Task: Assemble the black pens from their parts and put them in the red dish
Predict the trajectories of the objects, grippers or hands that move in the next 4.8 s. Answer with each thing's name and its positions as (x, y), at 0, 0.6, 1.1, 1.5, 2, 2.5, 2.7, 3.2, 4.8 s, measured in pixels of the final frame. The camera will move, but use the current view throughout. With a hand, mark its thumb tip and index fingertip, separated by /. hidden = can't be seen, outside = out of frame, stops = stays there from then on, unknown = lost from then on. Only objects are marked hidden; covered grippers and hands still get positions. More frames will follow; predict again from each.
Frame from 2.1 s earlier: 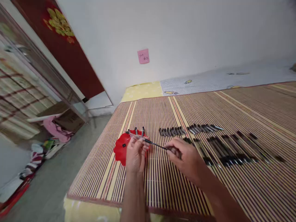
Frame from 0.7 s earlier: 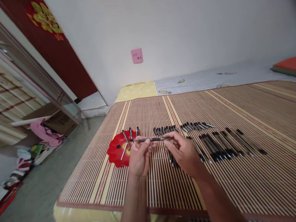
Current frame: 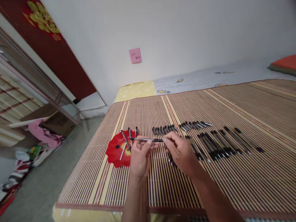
clear pen barrel with black grip: (146, 140) (148, 140) (146, 139) (137, 137) (136, 139) (139, 139) (145, 141) (162, 151) (163, 152)
black and clear pen cap: (154, 131) (154, 131) (154, 131) (154, 131) (154, 131) (147, 133) (156, 129) (176, 133) (172, 136)
left hand: (153, 139)/(148, 138) (154, 140)/(151, 138) (152, 138)/(147, 139) (140, 137)/(139, 138) (136, 139)/(135, 139) (137, 139)/(136, 139) (143, 144)/(144, 142) (163, 155)/(164, 154) (163, 154)/(165, 154)
right hand: (164, 138)/(165, 145) (164, 138)/(168, 150) (162, 141)/(163, 147) (164, 142)/(163, 152) (152, 128)/(154, 128) (149, 133)/(147, 131) (154, 132)/(154, 130) (178, 128)/(179, 128) (172, 134)/(169, 130)

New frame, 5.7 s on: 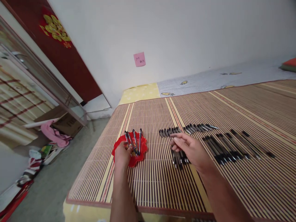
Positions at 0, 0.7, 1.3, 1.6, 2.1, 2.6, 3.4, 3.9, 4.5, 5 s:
clear pen barrel with black grip: hidden hidden hidden hidden (170, 152) (166, 152) (162, 147) (148, 141) (144, 140) (138, 141)
pen refill with tip: hidden hidden hidden hidden hidden hidden hidden (165, 155) (172, 144) (165, 140)
pen refill with tip: hidden hidden hidden hidden (174, 157) (173, 156) (167, 153) (164, 152) stops
left hand: (131, 146)/(130, 143) (139, 138)/(139, 150) (173, 159)/(174, 154) (174, 160)/(175, 152) (168, 155)/(173, 151) (161, 149)/(166, 148) (166, 146)/(166, 151) (145, 139)/(148, 138) (142, 139)/(144, 137) (137, 139)/(136, 133)
right hand: (173, 138)/(170, 137) (222, 124)/(214, 130) (187, 137)/(185, 138) (184, 145)/(180, 145) (181, 148)/(176, 150) (176, 152)/(174, 154) (168, 150)/(166, 147) (164, 164)/(167, 161) (176, 148)/(176, 150) (175, 145)/(174, 147)

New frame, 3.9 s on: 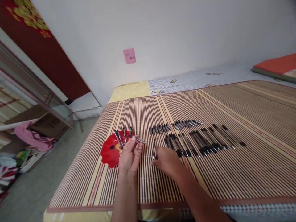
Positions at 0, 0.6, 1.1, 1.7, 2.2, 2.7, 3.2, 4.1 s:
clear pen barrel with black grip: (137, 139) (134, 138) (127, 140) (132, 136) (136, 141) (134, 142) (129, 139) (125, 138)
pen refill with tip: (155, 152) (162, 141) (154, 137) (157, 134) (159, 132) (159, 134) (155, 138) (150, 141)
left hand: (135, 137)/(138, 136) (132, 138)/(133, 135) (126, 138)/(126, 132) (137, 139)/(138, 130) (136, 138)/(136, 130) (134, 138)/(134, 133) (129, 139)/(129, 136) (130, 137)/(128, 136)
right hand: (154, 160)/(157, 157) (165, 144)/(165, 146) (164, 142)/(163, 143) (169, 138)/(167, 139) (171, 137)/(170, 137) (170, 138)/(169, 139) (169, 140)/(167, 142) (165, 143)/(163, 145)

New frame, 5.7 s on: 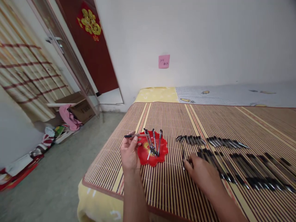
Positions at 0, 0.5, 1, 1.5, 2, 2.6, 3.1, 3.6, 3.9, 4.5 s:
clear pen barrel with black grip: (136, 136) (130, 137) (128, 138) (163, 138) (178, 141) (183, 141) (184, 142) (184, 142) (184, 142) (164, 142)
small black pen end plug: (139, 144) (150, 145) (164, 147) (183, 149) (196, 147) (200, 146) (200, 146) (199, 147) (185, 140) (160, 128)
left hand: (139, 136)/(134, 132) (132, 136)/(129, 132) (127, 136)/(125, 135) (163, 136)/(158, 134) (179, 139)/(172, 138) (183, 140)/(175, 138) (185, 141)/(178, 139) (185, 141)/(178, 139) (187, 141)/(180, 138) (162, 133)/(165, 133)
right hand: (187, 161)/(190, 164) (139, 143)/(138, 145) (141, 147)/(140, 152) (184, 151)/(182, 147) (201, 149)/(198, 146) (205, 147)/(201, 145) (203, 147)/(197, 147) (203, 147)/(200, 150) (201, 147)/(204, 159) (192, 164)/(192, 164)

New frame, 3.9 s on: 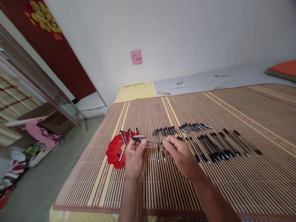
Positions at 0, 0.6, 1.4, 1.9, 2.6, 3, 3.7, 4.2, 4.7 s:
clear pen barrel with black grip: (147, 141) (131, 144) (140, 141) (134, 141) (135, 143) (140, 145) (139, 145) stops
pen refill with tip: (163, 152) (164, 152) (172, 129) (166, 140) (166, 142) (170, 146) (168, 143) stops
small black pen end plug: (150, 137) (128, 130) hidden hidden (122, 148) (126, 149) (124, 148) hidden hidden
left hand: (148, 139)/(145, 137) (128, 136)/(133, 134) (141, 141)/(139, 141) (133, 140)/(131, 146) (133, 141)/(130, 148) (136, 142)/(135, 147) (136, 143)/(133, 148) (134, 141)/(131, 148) (134, 142)/(131, 150)
right hand: (163, 141)/(166, 152) (166, 156)/(166, 157) (179, 139)/(180, 139) (180, 145)/(180, 147) (181, 146)/(181, 148) (182, 146)/(181, 149) (185, 144)/(183, 146) (189, 142)/(187, 143) (190, 143)/(188, 145)

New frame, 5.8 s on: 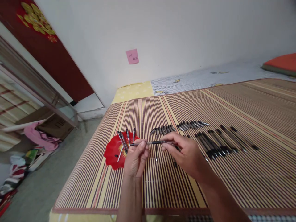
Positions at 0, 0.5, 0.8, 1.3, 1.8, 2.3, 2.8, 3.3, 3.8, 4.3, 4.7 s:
clear pen barrel with black grip: (146, 143) (145, 142) (146, 143) (144, 143) (139, 138) (128, 141) (130, 141) (152, 146) (163, 148) (162, 149) (128, 138)
small black pen end plug: (132, 145) (130, 145) (131, 143) (129, 143) (130, 126) (126, 126) (126, 127) (158, 136) hidden hidden hidden
black and clear pen cap: (153, 131) (153, 131) (153, 131) (153, 131) (153, 131) (153, 131) (147, 130) (177, 133) (178, 136) (175, 137) (129, 124)
left hand: (145, 142)/(145, 141) (145, 141)/(144, 141) (148, 142)/(146, 140) (146, 142)/(145, 140) (139, 138)/(144, 140) (126, 139)/(132, 136) (131, 141)/(133, 138) (154, 148)/(155, 146) (164, 152)/(164, 151) (163, 152)/(165, 151) (129, 142)/(129, 139)
right hand: (165, 143)/(160, 142) (165, 140)/(163, 138) (164, 141)/(167, 152) (162, 141)/(166, 151) (148, 150)/(150, 163) (154, 130)/(152, 129) (148, 131)/(146, 131) (174, 135)/(174, 132) (175, 139)/(172, 138) (172, 140)/(168, 140) (167, 138)/(165, 135)

